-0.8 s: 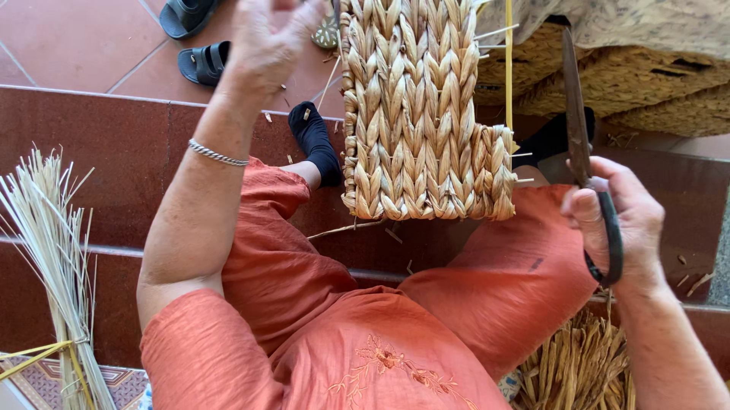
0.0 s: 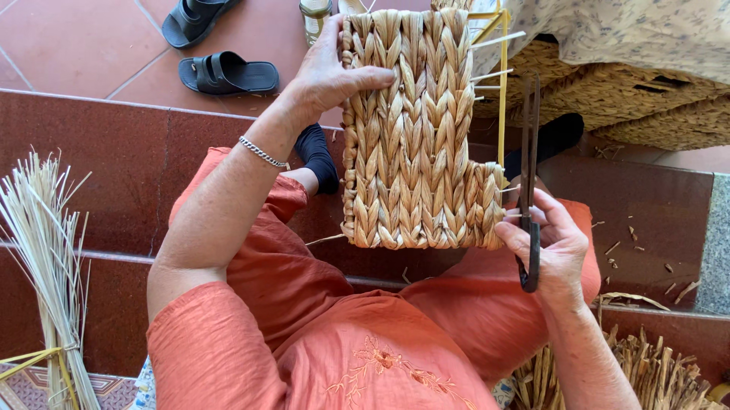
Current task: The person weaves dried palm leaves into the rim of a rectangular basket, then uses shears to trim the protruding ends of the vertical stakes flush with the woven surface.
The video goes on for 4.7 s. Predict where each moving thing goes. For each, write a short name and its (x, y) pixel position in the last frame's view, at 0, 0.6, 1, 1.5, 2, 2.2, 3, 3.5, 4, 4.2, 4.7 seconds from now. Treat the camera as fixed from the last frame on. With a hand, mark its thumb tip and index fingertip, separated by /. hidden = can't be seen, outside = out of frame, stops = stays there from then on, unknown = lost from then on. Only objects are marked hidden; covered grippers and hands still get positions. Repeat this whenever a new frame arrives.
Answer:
woven rectangular basket: (413, 131) (398, 145) (391, 148) (402, 194) (398, 196) (396, 196) (394, 177) (392, 163) stops
black-handled metal shears: (528, 199) (508, 202) (519, 249) (473, 311) (463, 334) (458, 332) (497, 307) (461, 232) (452, 204) (451, 203) (439, 205)
left hand: (390, 77)/(364, 18) (357, 117)/(307, 32) (371, 213)/(346, 183) (393, 281)/(387, 257) (412, 262)/(407, 264) (414, 262)/(409, 264) (412, 274)/(398, 276) (414, 134)/(422, 120) (424, 129)/(422, 125) stops
right hand: (502, 229)/(526, 187) (486, 236)/(514, 198) (493, 248)/(511, 232) (501, 324)/(456, 307) (489, 346)/(444, 332) (486, 340)/(439, 332) (530, 330)/(476, 306) (494, 236)/(437, 233) (487, 200)/(430, 211) (489, 199)/(429, 210) (461, 203)/(422, 220)

